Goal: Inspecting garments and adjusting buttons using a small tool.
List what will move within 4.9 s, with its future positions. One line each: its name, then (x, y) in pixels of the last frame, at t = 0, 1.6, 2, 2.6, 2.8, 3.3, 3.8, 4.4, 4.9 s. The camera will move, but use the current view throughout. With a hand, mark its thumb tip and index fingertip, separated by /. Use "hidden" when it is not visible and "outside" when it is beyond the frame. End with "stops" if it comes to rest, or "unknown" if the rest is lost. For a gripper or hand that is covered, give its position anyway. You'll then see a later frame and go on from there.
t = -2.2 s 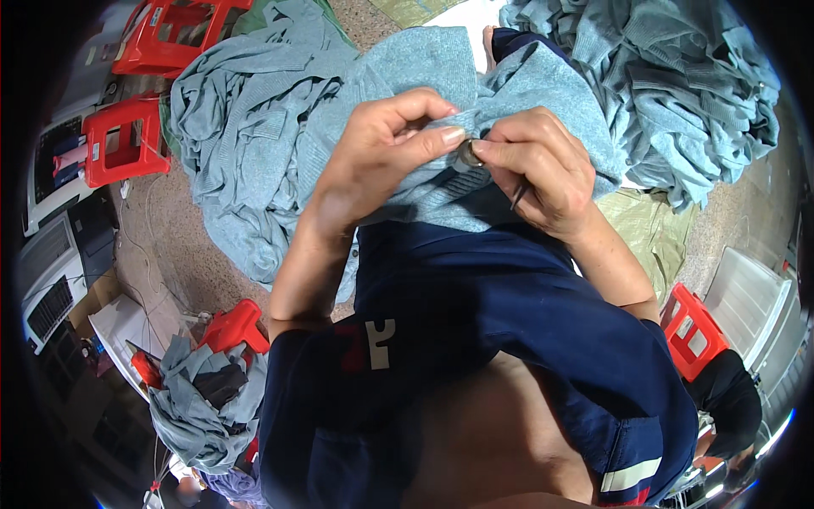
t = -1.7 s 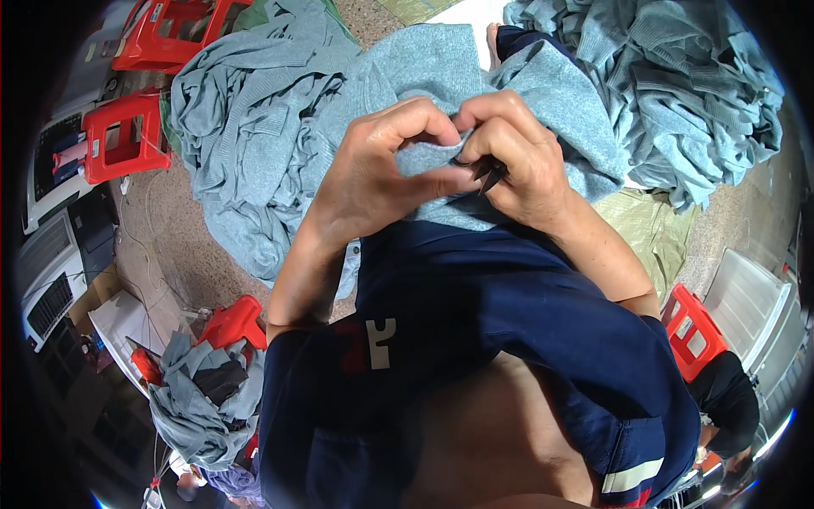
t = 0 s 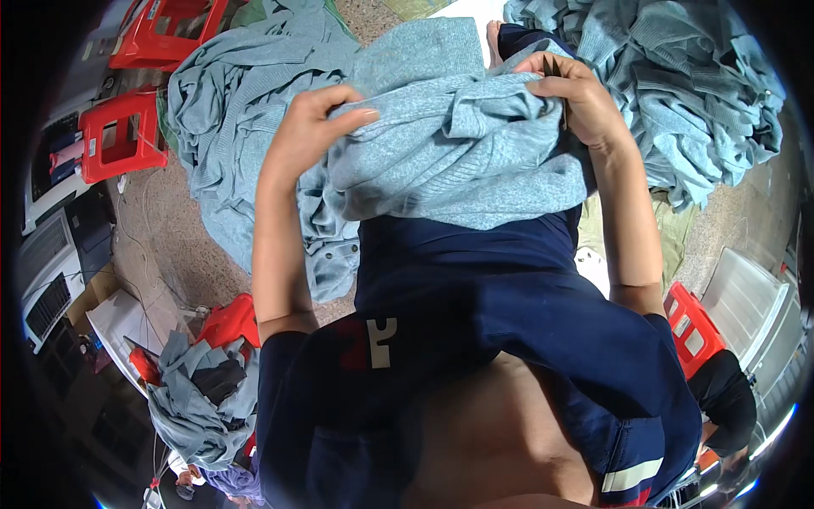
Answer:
light blue knit cardigan: (458, 140) (465, 133) (577, 168) (464, 154) (461, 171) (464, 162) (474, 145) (465, 124) (448, 127)
small black thread snips: (565, 115) hidden hidden (540, 148) (531, 142) (531, 128) (516, 159) (524, 140) (492, 141)
left hand: (372, 116)/(363, 112) (345, 121)/(339, 124) (403, 91)/(381, 32) (492, 103)/(484, 65) (483, 130)/(474, 85) (467, 124)/(454, 85) (461, 115)/(450, 97) (352, 119)/(353, 117) (330, 111)/(333, 101)
right hand: (527, 87)/(514, 75) (511, 125)/(509, 110) unknown

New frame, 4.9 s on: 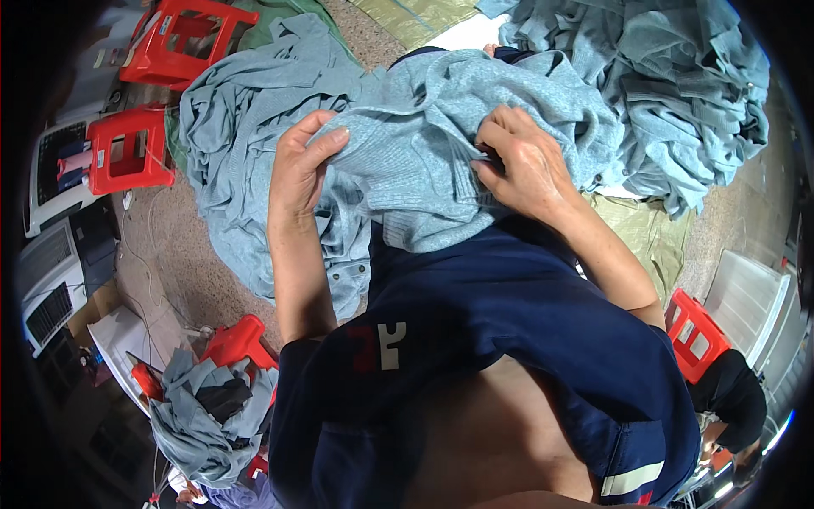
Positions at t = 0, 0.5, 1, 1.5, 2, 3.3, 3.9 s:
light blue knit cardigan: (452, 146) (464, 144) (488, 117) (480, 119) (469, 137) (488, 106) (461, 144)
small black thread snips: (492, 158) (516, 147) (554, 130) (506, 206) (516, 155) (500, 155) hidden
left hand: (343, 132)/(345, 123) (400, 107)/(407, 87) (458, 127)/(457, 120) (466, 165)/(461, 131) (463, 160)/(450, 128) (434, 148)/(441, 129) (312, 120)/(328, 132)
right hand: (482, 161)/(489, 144) (515, 136)/(509, 114) (476, 184)/(464, 169) (473, 161)/(475, 150) (477, 153)/(465, 123) (485, 149)/(488, 133) (444, 64)/(439, 47)

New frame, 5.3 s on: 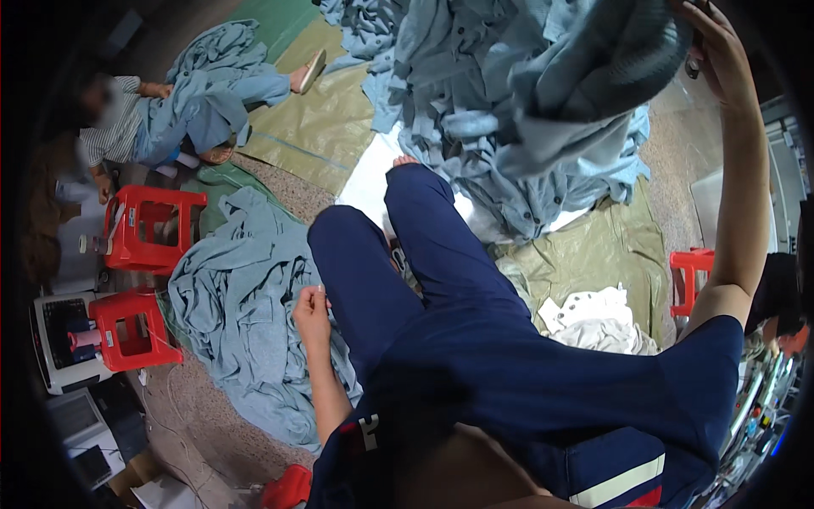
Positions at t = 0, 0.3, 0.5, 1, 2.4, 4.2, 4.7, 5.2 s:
light blue knit cardigan: (591, 76) (423, 124) (413, 214) (354, 48) hidden hidden hidden hidden
light blue knit cardigan: hidden hidden hidden hidden (327, 361) (379, 177) (279, 204) (309, 357)
small black thread snips: (693, 64) hidden hidden hidden hidden (697, 137) hidden hidden
left hand: (319, 286)/(325, 294) (327, 286)/(330, 296) (331, 285)/(335, 291) (335, 320)/(340, 325) (339, 386)/(330, 392) (196, 234)/(195, 230) (50, 274)/(49, 243) (83, 379)/(57, 347)
right hand: outside outside (282, 243)/(266, 229) outside (504, 58)/(500, 52) (700, 127)/(701, 133) (586, 81)/(578, 81) (433, 245)/(405, 183)

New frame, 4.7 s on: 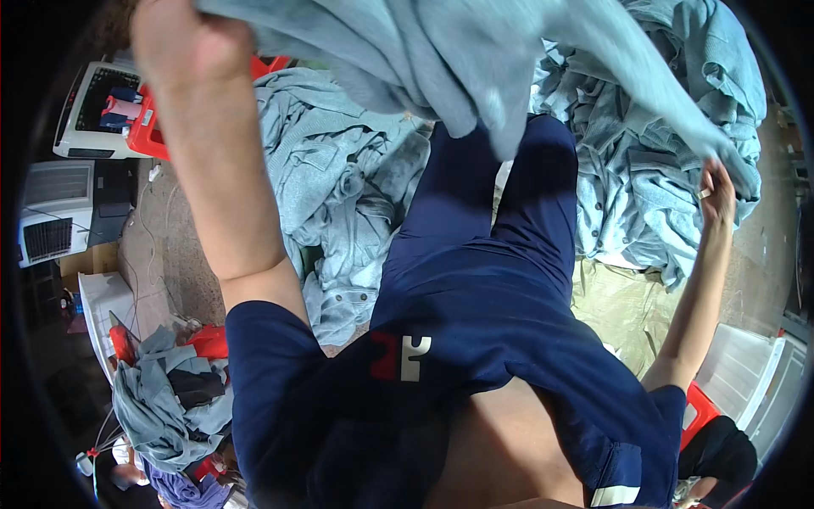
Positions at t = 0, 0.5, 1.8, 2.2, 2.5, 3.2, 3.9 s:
light blue knit cardigan: (445, 51) (481, 143) (507, 196) (502, 193) (499, 197) (509, 195) (463, 168)
small black thread snips: hidden hidden (595, 244) (567, 251) hidden hidden hidden
right hand: (716, 164)/(709, 158) (585, 164)/(577, 109) (583, 236)/(585, 228) (549, 255)/(565, 230) (628, 229)/(634, 215) (731, 260)/(735, 251) (513, 208)/(493, 194)

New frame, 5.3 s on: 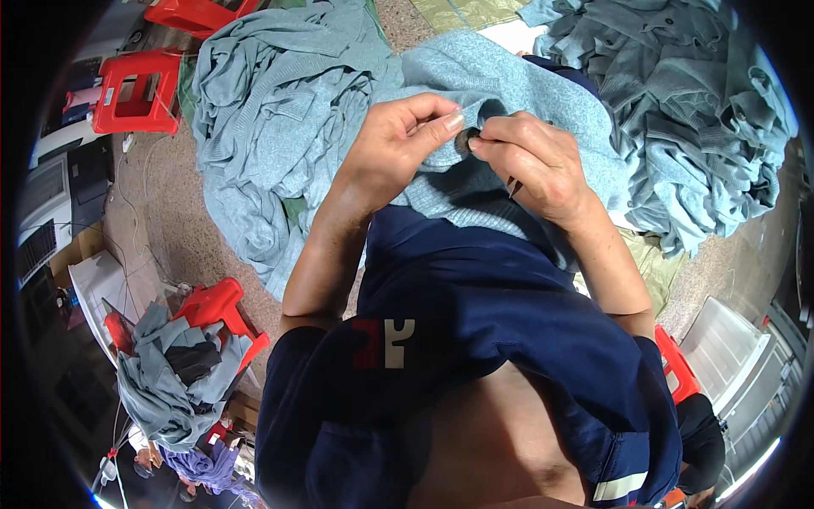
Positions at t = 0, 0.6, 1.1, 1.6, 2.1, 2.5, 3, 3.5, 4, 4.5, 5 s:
light blue knit cardigan: (496, 108) (489, 117) (491, 121) (483, 138) (493, 124) (494, 114) (492, 115) (490, 115) (493, 138) (494, 145) (510, 140)
small black thread snips: (514, 186) (496, 150) (504, 143) (577, 174) (522, 234) (503, 209) (499, 191) (508, 176) (558, 208) (579, 204) (596, 179)
left hand: (466, 126)/(467, 126) (456, 148)/(443, 130) (439, 128)/(442, 115) (382, 158)/(379, 151) (470, 171)/(475, 161) (472, 193)/(469, 158) (466, 182)/(450, 157) (447, 170)/(455, 151) (363, 180)/(371, 165) (345, 220)/(336, 207) (464, 169)/(464, 154)
right hand: (493, 153)/(486, 142) (473, 144)/(473, 131) (479, 138)/(488, 114) (559, 172)/(559, 151) (495, 186)/(500, 181) (482, 182)/(482, 168) (480, 182)/(483, 169) (483, 167)/(489, 158) (529, 218)/(530, 193) (556, 212)/(562, 201) (524, 216)/(520, 209)

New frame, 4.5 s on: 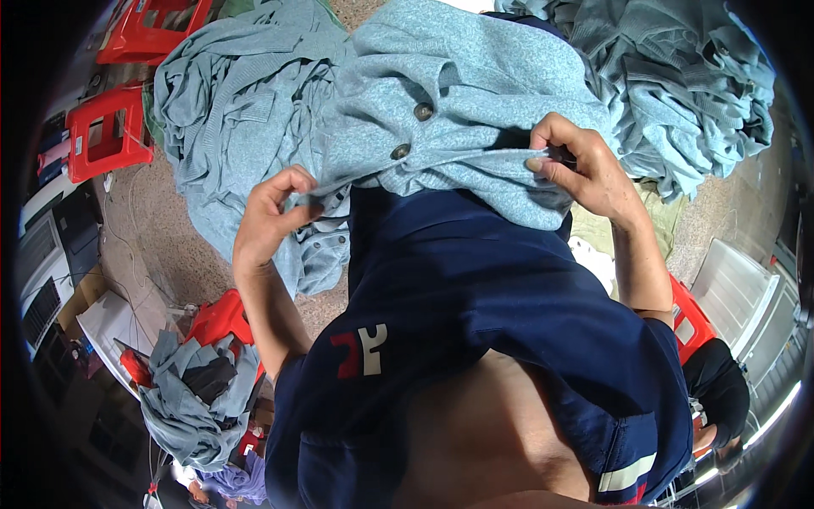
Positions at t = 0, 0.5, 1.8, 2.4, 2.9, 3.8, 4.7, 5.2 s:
light blue knit cardigan: (458, 108) (467, 99) (454, 69) (452, 70) (455, 70) (445, 78) (466, 79) (465, 79)
small black thread snips: (561, 157) (572, 126) (496, 135) (495, 141) (499, 144) (530, 96) (496, 123) hidden
left hand: (320, 214)/(308, 203) (420, 139)/(419, 123) (454, 155)/(442, 126) (442, 145)/(425, 123) (440, 136)/(428, 124) (426, 139)/(433, 132) (453, 134)/(460, 121) (460, 132)/(470, 122)
right hand: (538, 169)/(542, 156) (498, 179)/(491, 172) (471, 130)/(461, 110) (463, 133)/(463, 124) (460, 128)/(469, 125) (495, 92)/(493, 79) (501, 139)/(514, 126) unknown

